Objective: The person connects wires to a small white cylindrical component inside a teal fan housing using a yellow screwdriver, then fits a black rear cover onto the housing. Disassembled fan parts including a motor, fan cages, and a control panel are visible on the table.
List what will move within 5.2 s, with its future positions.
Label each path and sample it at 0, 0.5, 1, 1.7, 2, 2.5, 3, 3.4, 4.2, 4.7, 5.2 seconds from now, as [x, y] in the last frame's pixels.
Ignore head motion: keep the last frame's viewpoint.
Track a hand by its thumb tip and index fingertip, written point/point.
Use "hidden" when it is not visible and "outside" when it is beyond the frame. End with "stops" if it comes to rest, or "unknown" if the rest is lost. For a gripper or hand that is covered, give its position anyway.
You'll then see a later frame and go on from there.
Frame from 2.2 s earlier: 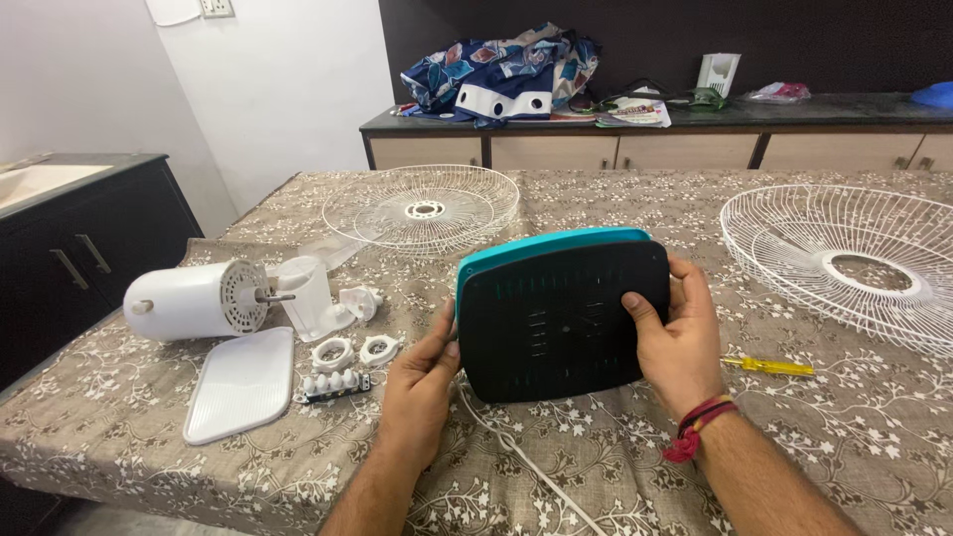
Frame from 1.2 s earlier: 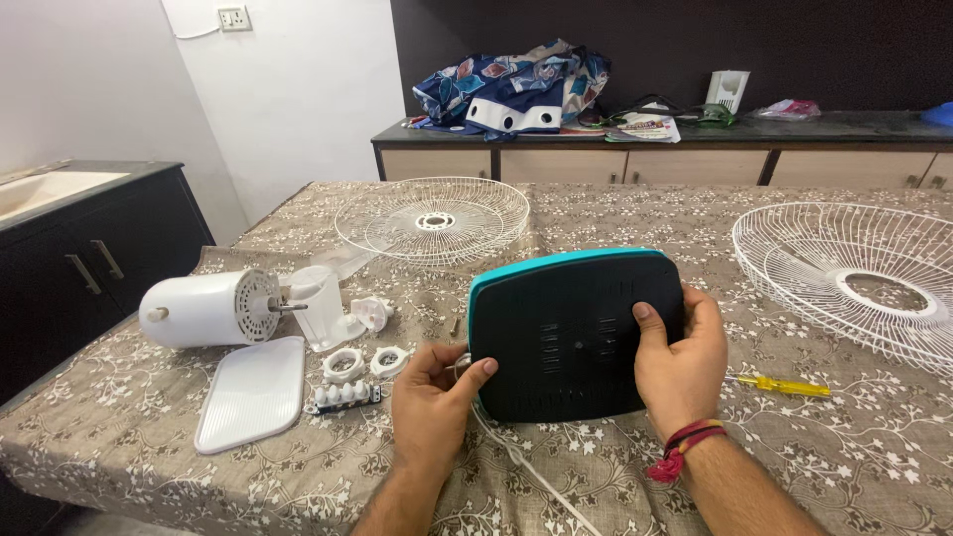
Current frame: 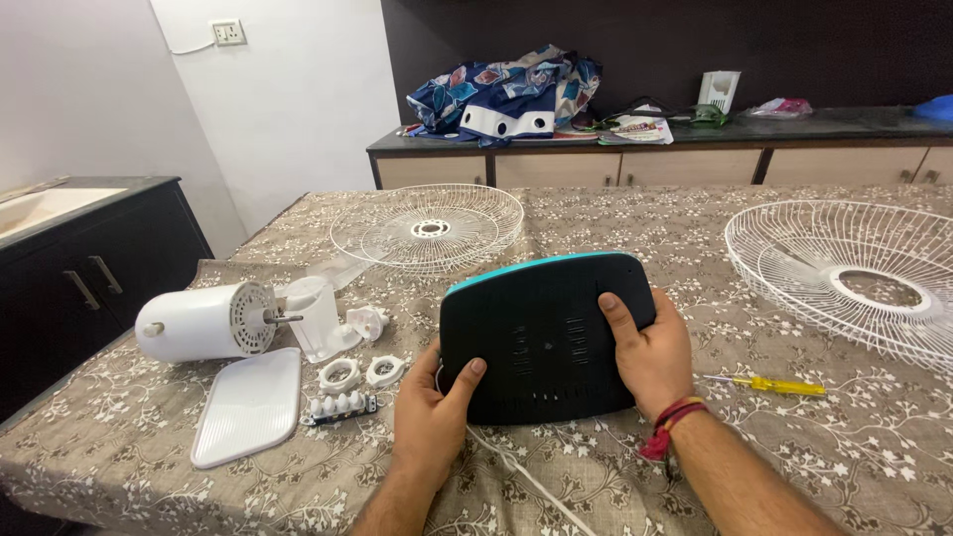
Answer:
teal fan housing with black cover: [546, 339] [546, 336] [545, 311] [541, 308] [556, 329] [559, 329] [565, 326] [567, 327] [564, 326] stops
small metal screw: hidden hidden hidden hidden hidden hidden hidden hidden hidden [468, 333] [514, 371]
left hand: [480, 364]/[468, 332] [482, 365]/[469, 340] [488, 393]/[468, 345] [480, 368]/[481, 372] [495, 378]/[496, 379] [494, 379]/[487, 380] [404, 344]/[395, 345] [383, 358]/[372, 347] [389, 361]/[376, 346] [457, 340]/[455, 340] [512, 373]/[510, 370]
right hand: [603, 299]/[617, 308] [593, 372]/[594, 323] [599, 346]/[602, 318] [593, 355]/[623, 310] [575, 376]/[636, 280] [609, 342]/[658, 304] [612, 347]/[627, 319] [615, 344]/[633, 317] [613, 345]/[634, 315] [606, 343]/[634, 311] [620, 338]/[679, 305]

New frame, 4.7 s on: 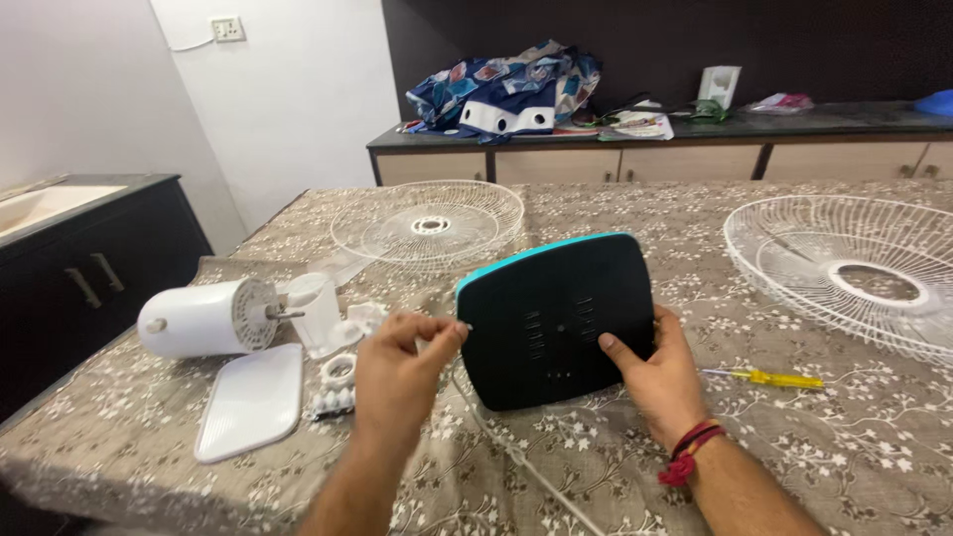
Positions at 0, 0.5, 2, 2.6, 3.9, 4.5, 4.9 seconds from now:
small metal screw: [466, 328] [513, 365] hidden hidden hidden hidden hidden
left hand: [455, 334]/[454, 334] [510, 367]/[508, 364] [498, 382]/[484, 352] [495, 390]/[483, 366] [496, 392]/[492, 378] stops
right hand: [604, 338]/[632, 306] [618, 332]/[676, 299] [544, 393]/[543, 386] [515, 409]/[513, 410] [518, 416]/[514, 412] [511, 421]/[511, 415] [508, 417]/[508, 407]

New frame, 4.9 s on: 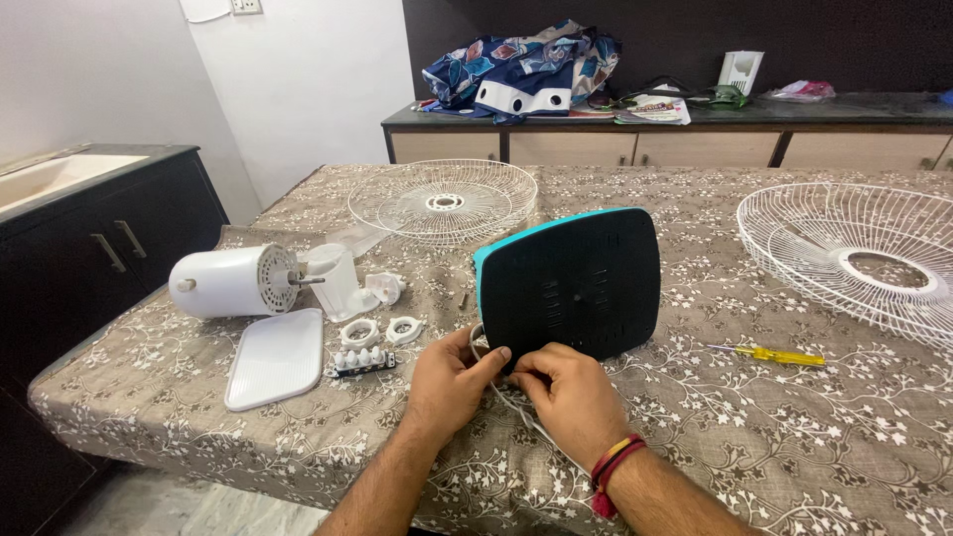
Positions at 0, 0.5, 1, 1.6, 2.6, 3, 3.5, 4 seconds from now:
teal fan housing with black cover: [567, 289] [559, 286] [557, 283] [553, 286] [553, 286] [555, 291] [554, 288] [545, 282]
yellow screwdriver: [774, 354] [774, 354] [774, 354] [774, 354] hidden hidden [533, 374] [547, 378]
left hand: [504, 353]/[504, 344] [499, 354]/[495, 343] [504, 366]/[493, 335] [497, 376]/[491, 338] [511, 375]/[483, 343] [512, 378]/[486, 343] [509, 377]/[487, 338] [500, 371]/[482, 331]
right hand: [518, 379]/[518, 371] [511, 372]/[513, 370] [513, 372]/[520, 364] [507, 377]/[509, 371] [742, 363]/[724, 343] [675, 348]/[657, 339] [531, 377]/[525, 364] [539, 386]/[546, 383]

